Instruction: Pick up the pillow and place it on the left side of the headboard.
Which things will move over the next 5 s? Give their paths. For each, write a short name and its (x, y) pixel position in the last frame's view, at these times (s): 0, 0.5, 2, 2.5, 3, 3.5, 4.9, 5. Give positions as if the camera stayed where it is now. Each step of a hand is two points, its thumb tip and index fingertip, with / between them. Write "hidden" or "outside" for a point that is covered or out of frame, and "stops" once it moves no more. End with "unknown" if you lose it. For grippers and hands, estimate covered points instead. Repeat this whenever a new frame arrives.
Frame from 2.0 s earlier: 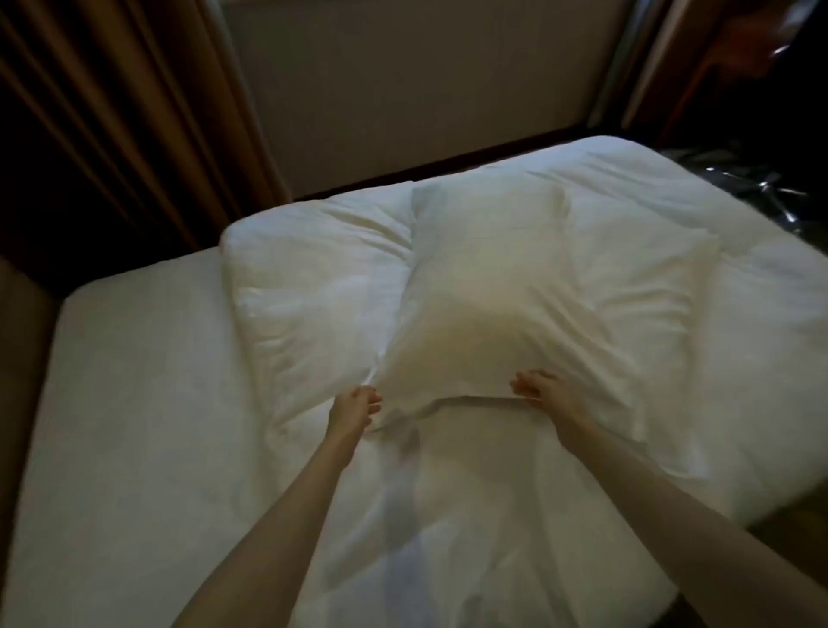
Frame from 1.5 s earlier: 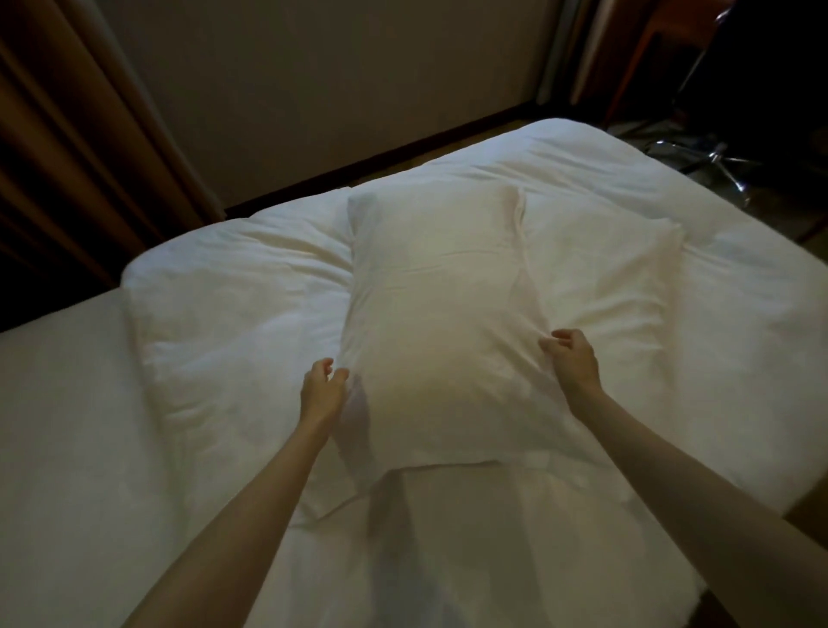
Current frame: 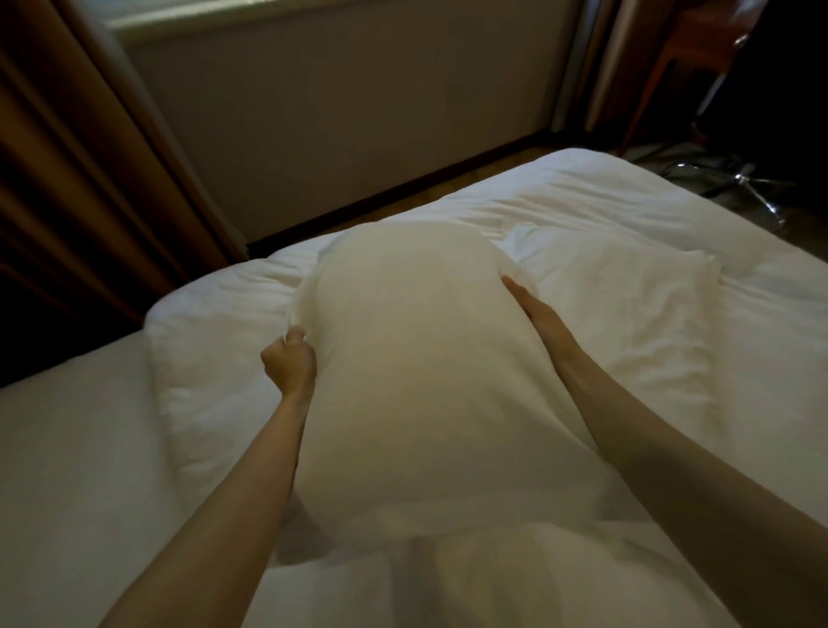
plump white pillow: (424, 363) (243, 436) outside outside outside outside outside outside
left hand: (297, 334)/(303, 352) outside outside outside outside outside outside outside
right hand: (501, 281)/(491, 289) (315, 311)/(324, 306) outside outside outside outside outside outside

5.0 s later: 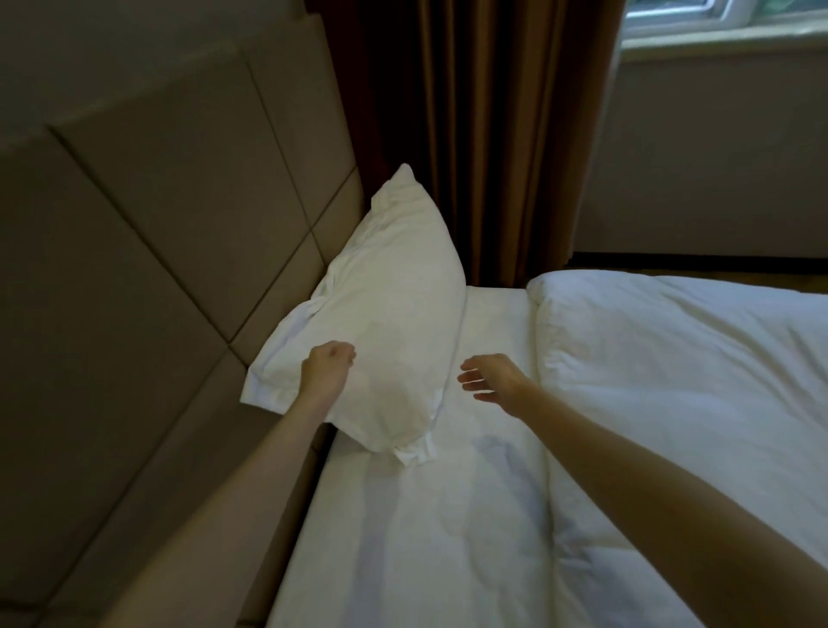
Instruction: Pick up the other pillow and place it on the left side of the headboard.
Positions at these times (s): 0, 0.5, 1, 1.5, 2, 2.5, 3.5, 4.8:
left hand: (344, 349)/(357, 355) (398, 420)/(408, 417) (493, 521)/(505, 524) (687, 586)/(706, 596) outside outside outside outside
right hand: (467, 367)/(461, 373) (551, 424)/(535, 429) (695, 566)/(673, 572) outside outside outside outside outside

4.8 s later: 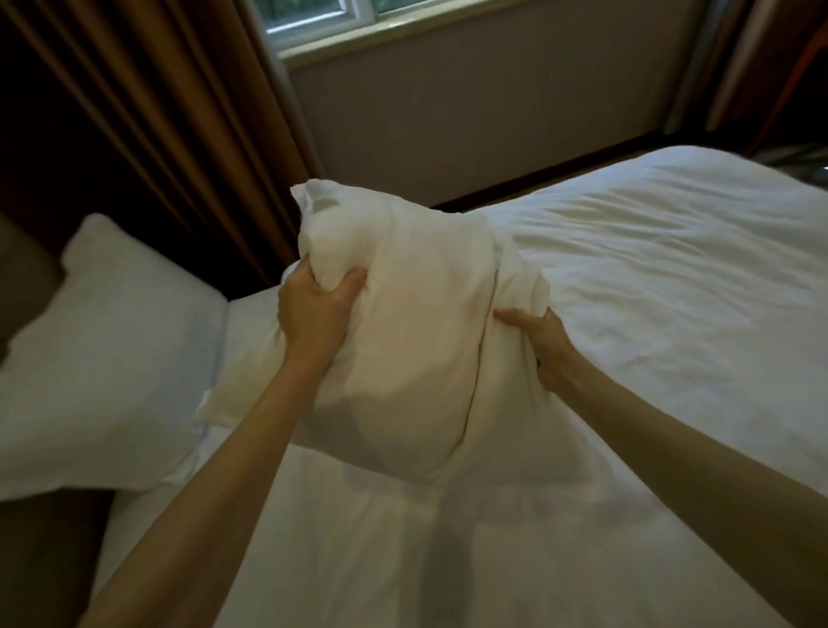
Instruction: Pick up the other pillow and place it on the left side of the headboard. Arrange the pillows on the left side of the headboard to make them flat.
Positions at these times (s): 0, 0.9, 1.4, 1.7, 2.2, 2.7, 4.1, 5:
flat wrinkled white pillow: (414, 337) (301, 530) (318, 534) (323, 519) (293, 519) (150, 603) outside outside
left hand: (364, 265)/(340, 256) (183, 586)/(183, 592) (206, 557)/(195, 574) (222, 531)/(210, 569) (181, 507)/(185, 507) outside/(6, 542) outside outside
right hand: (492, 310)/(506, 296) (352, 509)/(379, 458) (343, 449)/(386, 416) (352, 467)/(390, 431) (340, 464)/(362, 432) (255, 516)/(278, 491) outside outside

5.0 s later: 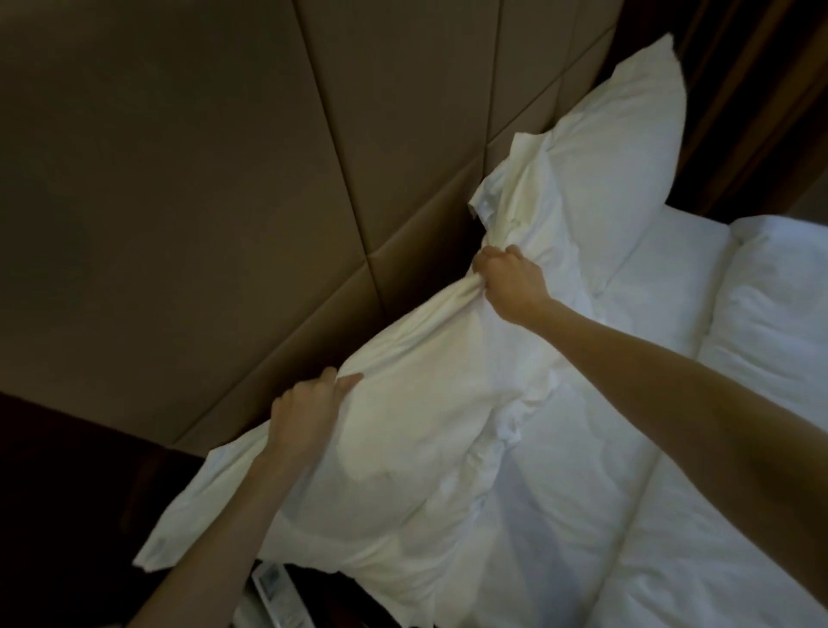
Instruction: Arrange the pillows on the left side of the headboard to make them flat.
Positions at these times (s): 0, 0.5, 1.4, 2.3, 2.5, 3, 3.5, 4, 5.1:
flat wrinkled white pillow: (414, 395) (391, 375) (440, 334) (476, 303) (477, 309) (490, 299) (477, 304) (477, 315) (416, 352)
left hand: (354, 375)/(331, 390) (332, 323)/(309, 351) (462, 280)/(439, 236) (518, 168)/(508, 151) (506, 148)/(501, 137) (557, 190)/(568, 168) (528, 205)/(530, 179) (508, 261)/(519, 241) (443, 363)/(452, 326)
right hand: (486, 272)/(476, 265) (465, 229)/(455, 224) (556, 304)/(558, 291) (563, 328)/(565, 321) (595, 335)/(593, 327) (598, 287)/(602, 284) (577, 309)/(587, 310) (574, 323)/(581, 323) (499, 405)/(510, 398)

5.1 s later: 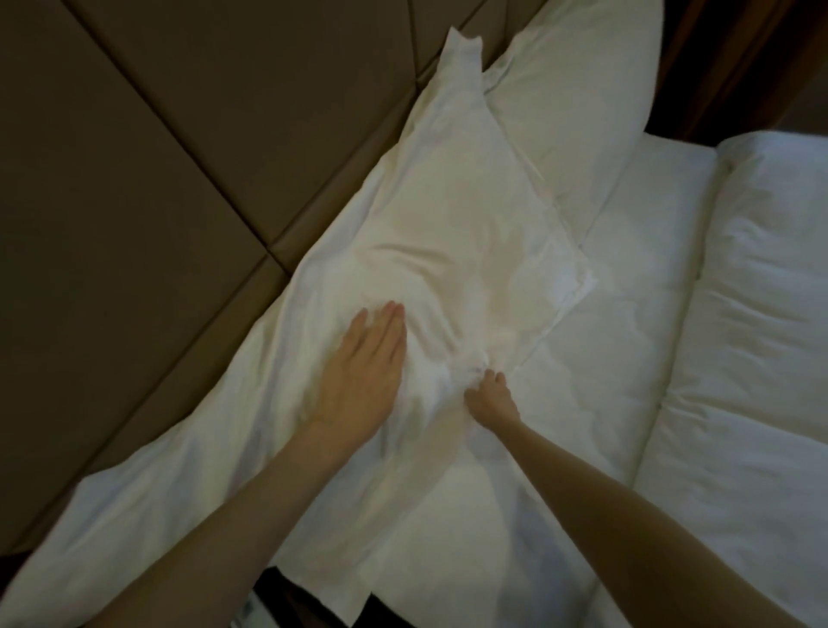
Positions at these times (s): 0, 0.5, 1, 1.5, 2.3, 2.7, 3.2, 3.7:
flat wrinkled white pillow: (362, 350) (357, 347) (368, 366) (366, 351) (370, 359) (377, 358) (376, 369) (392, 386)
left hand: (391, 364)/(398, 316) (311, 375)/(302, 319) (305, 470)/(313, 412) (255, 432)/(234, 410) (353, 459)/(362, 416) (286, 433)/(275, 379) (347, 488)/(364, 416) (384, 403)/(374, 376)
right hand: (472, 391)/(485, 379) (394, 405)/(425, 385) (426, 463)/(448, 435) (412, 498)/(422, 480) (415, 443)/(433, 411) (406, 471)/(439, 438) (484, 473)/(489, 449) (579, 419)/(578, 399)

